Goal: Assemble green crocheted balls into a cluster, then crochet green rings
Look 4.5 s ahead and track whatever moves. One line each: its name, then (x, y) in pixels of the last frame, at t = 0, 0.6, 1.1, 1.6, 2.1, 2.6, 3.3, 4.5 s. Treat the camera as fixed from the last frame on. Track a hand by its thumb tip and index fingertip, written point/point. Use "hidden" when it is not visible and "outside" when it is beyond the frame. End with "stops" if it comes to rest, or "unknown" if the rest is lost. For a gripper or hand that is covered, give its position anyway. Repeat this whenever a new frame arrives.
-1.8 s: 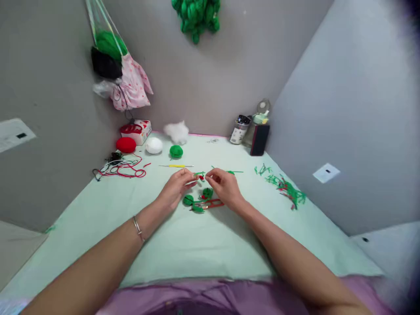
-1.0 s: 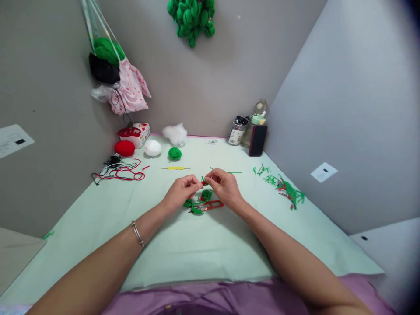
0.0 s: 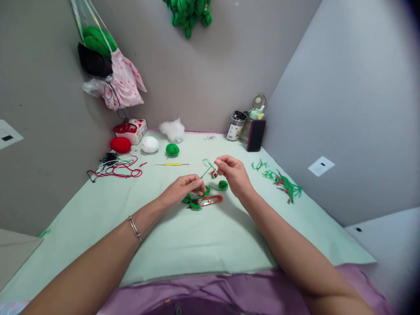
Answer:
green and red crocheted cluster: (196, 197) (196, 196) (195, 197) (196, 196) (199, 196) (199, 178) (193, 177) (206, 187)
thin metal sewing needle: (215, 164) (207, 167) (202, 173) (212, 166) (222, 156) (212, 161) hidden hidden
left hand: (205, 180)/(204, 190) (203, 181)/(197, 167) (198, 172)/(196, 175) (200, 173)/(196, 178) (204, 191)/(202, 194) (198, 173)/(203, 172) (196, 172)/(200, 169) (203, 188)/(207, 187)
right hand: (216, 161)/(218, 165) (206, 170)/(209, 173) (204, 172)/(206, 176) (216, 161)/(218, 167) (225, 155)/(225, 157) (214, 166)/(215, 167) (203, 190)/(200, 189) (209, 176)/(207, 180)

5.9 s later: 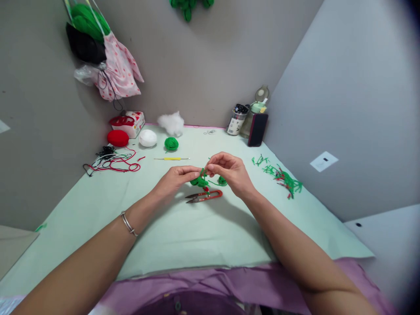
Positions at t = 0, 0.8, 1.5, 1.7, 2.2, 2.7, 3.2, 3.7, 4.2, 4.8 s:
green and red crocheted cluster: (201, 181) (200, 180) (200, 181) (199, 180) (199, 180) (197, 178) (196, 184) (197, 180) (197, 196) (198, 200)
thin metal sewing needle: (206, 167) (206, 166) (205, 167) (204, 167) (201, 169) (201, 166) (201, 174) hidden hidden (214, 158)
left hand: (202, 173)/(207, 171) (202, 174)/(206, 173) (201, 174)/(205, 172) (200, 172)/(204, 171) (201, 170)/(199, 174) (199, 168)/(199, 170) (201, 170)/(197, 175) (201, 170)/(202, 175) (205, 184)/(205, 190) (205, 187)/(200, 193)
right hand: (208, 166)/(211, 166) (207, 166)/(211, 166) (205, 168)/(209, 169) (206, 169)/(207, 171) (202, 170)/(203, 174) (205, 166)/(204, 169) (203, 177)/(204, 180) (207, 164)/(203, 166) (203, 180)/(199, 181) (216, 158)/(217, 160)

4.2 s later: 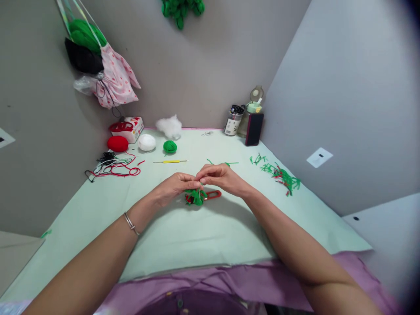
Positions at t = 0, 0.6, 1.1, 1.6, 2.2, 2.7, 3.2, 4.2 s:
green and red crocheted cluster: (196, 197) (196, 201) (199, 209) (200, 193) (199, 190) (199, 192) (192, 192) (188, 177)
thin metal sewing needle: hidden (210, 160) (210, 160) (212, 159) (210, 159) (205, 167) (204, 164) (204, 157)
left hand: (203, 185)/(203, 191) (203, 188)/(198, 194) (204, 191)/(199, 196) (203, 184)/(207, 185) (199, 182)/(202, 178) (204, 179)/(202, 181) (196, 176)/(194, 183) (191, 168)/(191, 168)
right hand: (201, 181)/(197, 182) (213, 160)/(214, 162) (215, 158)/(215, 159) (214, 158)/(215, 159) (212, 159)/(214, 161) (207, 163)/(207, 165) (202, 169)/(203, 170) (208, 163)/(206, 159)

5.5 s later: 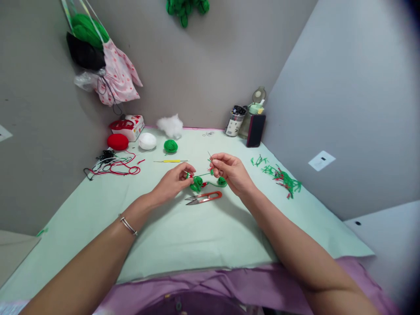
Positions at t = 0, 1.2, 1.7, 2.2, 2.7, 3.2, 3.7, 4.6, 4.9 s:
green and red crocheted cluster: (196, 183) (201, 178) (198, 179) (198, 180) (198, 183) (196, 180) (196, 180) (200, 190) (196, 193)
thin metal sewing needle: (210, 156) (208, 157) (201, 169) (200, 169) (200, 170) (200, 170) (199, 171) hidden hidden
left hand: (194, 180)/(195, 174) (194, 167)/(190, 168) (190, 163)/(188, 166) (191, 166)/(190, 165) (192, 167)/(194, 166) (192, 167)/(192, 165) (196, 169)/(195, 166) (205, 178)/(204, 178) (206, 179)/(206, 184)
right hand: (212, 162)/(212, 160) (211, 162)/(210, 162) (206, 169)/(203, 172) (206, 171)/(202, 173) (205, 171)/(201, 173) (206, 171)/(202, 173) (200, 173)/(202, 174) (204, 170)/(202, 171) (203, 174)/(204, 177)

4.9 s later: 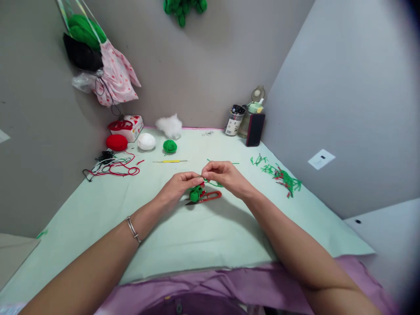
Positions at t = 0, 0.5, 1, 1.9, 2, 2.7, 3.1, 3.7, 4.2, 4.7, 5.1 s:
green and red crocheted cluster: (196, 193) (195, 194) (197, 198) (188, 185) (186, 187) (184, 184) (185, 184) (187, 183) (187, 183) (188, 185) (189, 189)
thin metal sewing needle: hidden (203, 168) (218, 152) (218, 150) (219, 151) (207, 162) (203, 169) (202, 169) (202, 170) (201, 173) (203, 169)
left hand: (205, 179)/(205, 184) (207, 180)/(203, 186) (211, 184)/(205, 190) (197, 169)/(198, 172) (199, 171)/(199, 174) (197, 170)/(194, 171) (196, 170)/(194, 170) (196, 170)/(195, 169) (197, 171)/(197, 168) (198, 172)/(198, 172) (202, 177)/(202, 181)
right hand: (202, 174)/(203, 177) (205, 167)/(207, 170) (218, 154)/(223, 160) (220, 152)/(221, 154) (222, 151)/(224, 153) (208, 165)/(209, 169) (207, 171)/(205, 175) (204, 170)/(205, 175) (204, 170)/(204, 174) (201, 173)/(206, 175) (202, 170)/(199, 172)

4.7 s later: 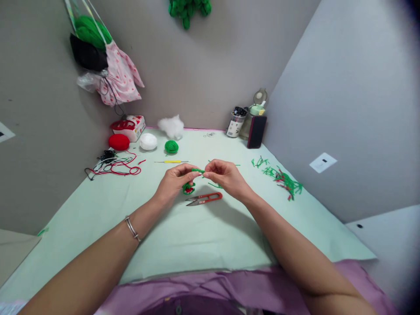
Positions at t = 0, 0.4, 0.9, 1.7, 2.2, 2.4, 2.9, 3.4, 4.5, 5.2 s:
green and red crocheted cluster: (189, 186) (191, 190) (193, 191) (197, 196) (191, 191) (192, 190) (186, 188) (183, 183) (189, 186) (191, 190)
red thread snips: (206, 199) (206, 199) (206, 199) (206, 199) (206, 199) (206, 199) (206, 199) (204, 195) (204, 176) (204, 179)
thin metal sewing needle: (203, 174) (205, 170) (208, 164) (214, 157) (214, 160) (217, 159) hidden hidden hidden hidden
left hand: (200, 172)/(199, 172) (204, 178)/(203, 182) (206, 179)/(204, 187) (210, 189)/(204, 197) (202, 178)/(202, 176) (201, 175)/(198, 179) (192, 170)/(189, 171) (193, 168)/(189, 169) (196, 167)/(193, 171) (199, 172)/(195, 176)
right hand: (203, 174)/(207, 176) (204, 171)/(200, 173) (207, 167)/(209, 171) (214, 160)/(219, 164) (216, 160)/(218, 163) (217, 158)/(220, 161) (210, 169)/(210, 168) (208, 197)/(205, 200) (204, 178)/(202, 185) (204, 182)/(207, 189)

